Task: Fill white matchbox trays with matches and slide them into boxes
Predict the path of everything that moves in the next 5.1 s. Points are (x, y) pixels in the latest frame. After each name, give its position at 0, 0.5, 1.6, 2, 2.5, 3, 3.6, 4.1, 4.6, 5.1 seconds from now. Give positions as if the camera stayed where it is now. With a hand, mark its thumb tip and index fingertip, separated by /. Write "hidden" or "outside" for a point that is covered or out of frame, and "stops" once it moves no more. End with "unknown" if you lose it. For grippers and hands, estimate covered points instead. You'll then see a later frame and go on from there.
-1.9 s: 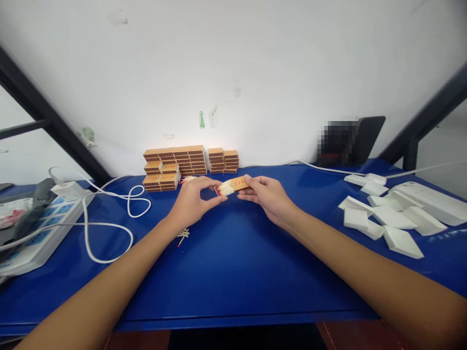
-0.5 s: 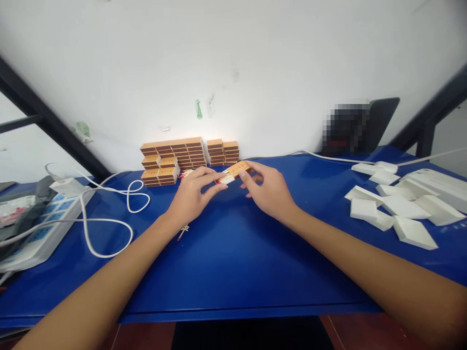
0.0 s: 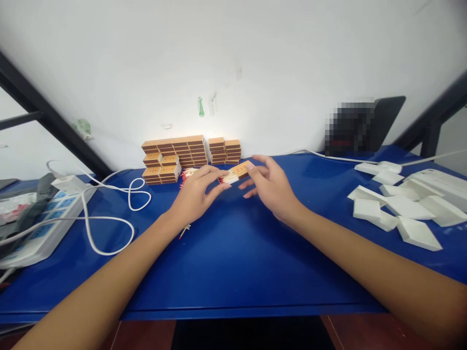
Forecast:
orange matchbox sleeve: (239, 170) (241, 172) (218, 170) (157, 161) (154, 167) (150, 174) stops
white matchbox tray: (366, 195) (366, 195) (366, 195) (366, 195) (366, 195) (308, 194) (230, 192) (197, 172) (199, 173) (212, 187)
small bunch of red-tipped matches: hidden hidden hidden hidden hidden hidden hidden hidden (181, 233) (232, 195)
left hand: (228, 187)/(232, 176) (227, 185)/(237, 179) (219, 182)/(213, 165) (168, 161)/(166, 156) (171, 159)/(171, 157) (205, 181)/(202, 178) (235, 205)/(226, 184) (202, 183)/(196, 165) (206, 186)/(200, 166) (217, 198)/(212, 176)
right hand: (246, 165)/(245, 160) (244, 167)/(239, 167) (237, 170)/(231, 162) (238, 171)/(229, 178) (269, 162)/(274, 165) unknown

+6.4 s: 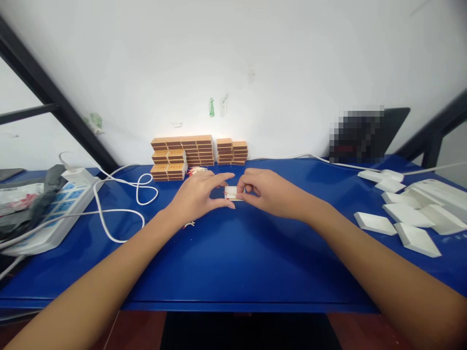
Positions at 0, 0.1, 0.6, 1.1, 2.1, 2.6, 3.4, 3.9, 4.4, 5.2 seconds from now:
white matchbox tray: (233, 193) (233, 195) (234, 194) (211, 177) (226, 192) (228, 193) (207, 174) (207, 177) (210, 184) (221, 193)
small bunch of red-tipped matches: hidden hidden hidden (188, 225) (231, 181) (228, 187) hidden hidden hidden hidden
small bunch of red-tipped matches: hidden hidden hidden hidden hidden hidden (192, 233) (191, 225) (213, 222) (228, 194)
left hand: (234, 208)/(235, 177) (234, 208)/(235, 178) (233, 207)/(234, 177) (214, 187)/(210, 163) (229, 204)/(228, 176) (232, 204)/(231, 174) (210, 183)/(205, 156) (213, 187)/(209, 159) (216, 192)/(214, 164) (228, 207)/(228, 174)
right hand: (241, 194)/(241, 198) (241, 194)/(242, 198) (244, 194)/(242, 196) (201, 224)/(202, 222) (240, 181)/(243, 185) (233, 187)/(236, 190) (203, 227)/(205, 231) (200, 224)/(202, 226) (221, 216)/(225, 221) (229, 195)/(229, 199)

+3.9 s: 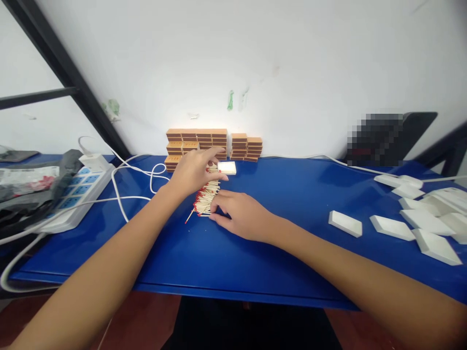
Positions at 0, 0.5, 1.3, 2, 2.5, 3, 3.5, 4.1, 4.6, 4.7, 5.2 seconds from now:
white matchbox tray: (227, 168) (230, 175) (240, 185) (232, 177) (228, 173) (226, 171) (236, 184) (242, 187) stops
small bunch of red-tipped matches: (205, 215) (228, 214) (244, 188) hidden hidden hidden hidden hidden hidden hidden hidden
small bunch of red-tipped matches: hidden hidden hidden hidden hidden (205, 212) (243, 177) (242, 186) stops
left hand: (227, 180)/(225, 152) (229, 185)/(230, 157) (242, 201)/(244, 167) (231, 186)/(234, 159) (226, 182)/(228, 155) (225, 180)/(225, 154) (235, 193)/(237, 166) (243, 198)/(244, 168) stops
right hand: (214, 215)/(215, 217) (237, 208)/(240, 214) (244, 189)/(244, 193) (237, 199)/(234, 201) (214, 211)/(207, 212) (215, 210)/(216, 214) (249, 178)/(251, 183) (248, 185)/(249, 188) stops

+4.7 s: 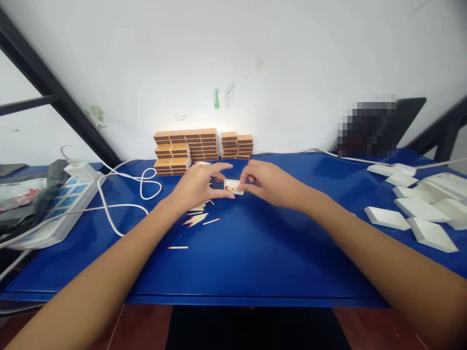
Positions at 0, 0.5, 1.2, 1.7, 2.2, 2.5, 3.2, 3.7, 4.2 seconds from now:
white matchbox tray: (233, 187) (233, 186) (228, 179) (231, 184) (231, 179) (225, 173) (224, 175) (229, 179) (231, 181)
red-tipped match: (212, 222) (212, 222) (207, 226) (234, 173) (230, 177) hidden hidden hidden hidden
small bunch of red-tipped matches: hidden hidden hidden hidden hidden (197, 220) (202, 218) (231, 174) (231, 179)
left hand: (234, 198)/(233, 168) (233, 197)/(233, 167) (226, 189)/(225, 163) (232, 193)/(229, 166) (233, 191)/(229, 162) (224, 181)/(221, 158) (223, 183)/(220, 159) (230, 191)/(226, 163) (232, 192)/(228, 164)
right hand: (242, 186)/(243, 187) (243, 185)/(244, 187) (210, 226)/(214, 226) (237, 173)/(233, 175) (235, 174)/(235, 174) (222, 195)/(220, 196) (212, 211)/(214, 215) (241, 173)/(240, 175) (238, 176)/(238, 177)

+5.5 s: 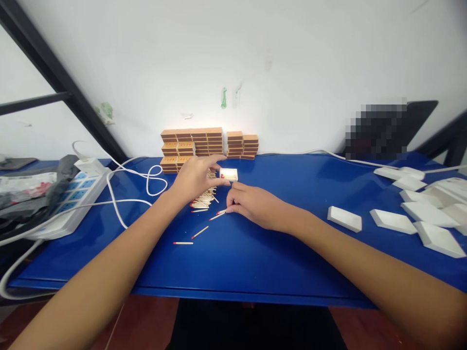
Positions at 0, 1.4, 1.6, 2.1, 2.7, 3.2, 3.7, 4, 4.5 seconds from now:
red-tipped match: (183, 243) (183, 243) (183, 243) (183, 243) (190, 231) (198, 210) hidden hidden hidden
red-tipped match: (200, 232) (198, 233) (199, 234) (235, 176) hidden hidden hidden hidden hidden
right hand: (227, 209)/(230, 211) (204, 229)/(207, 230) (204, 229)/(210, 232) (241, 174)/(241, 177) (198, 225)/(203, 229) (207, 209)/(210, 215) stops

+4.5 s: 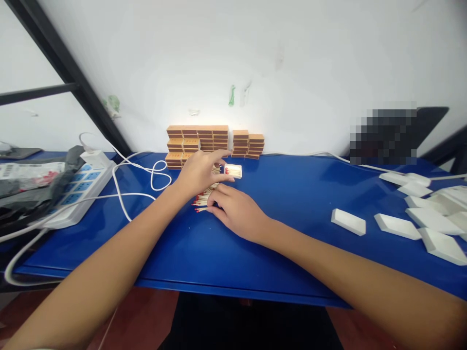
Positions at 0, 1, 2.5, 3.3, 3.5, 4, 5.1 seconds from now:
small bunch of red-tipped matches: hidden hidden (206, 209) (218, 191) (236, 171) hidden hidden
small bunch of red-tipped matches: hidden hidden hidden hidden hidden (206, 204) (236, 174)
right hand: (211, 206)/(211, 210) (213, 211)/(217, 216) (219, 207)/(220, 210) (228, 191)/(228, 194) (244, 171)/(244, 175) (216, 203)/(218, 202) (244, 176)/(244, 177)

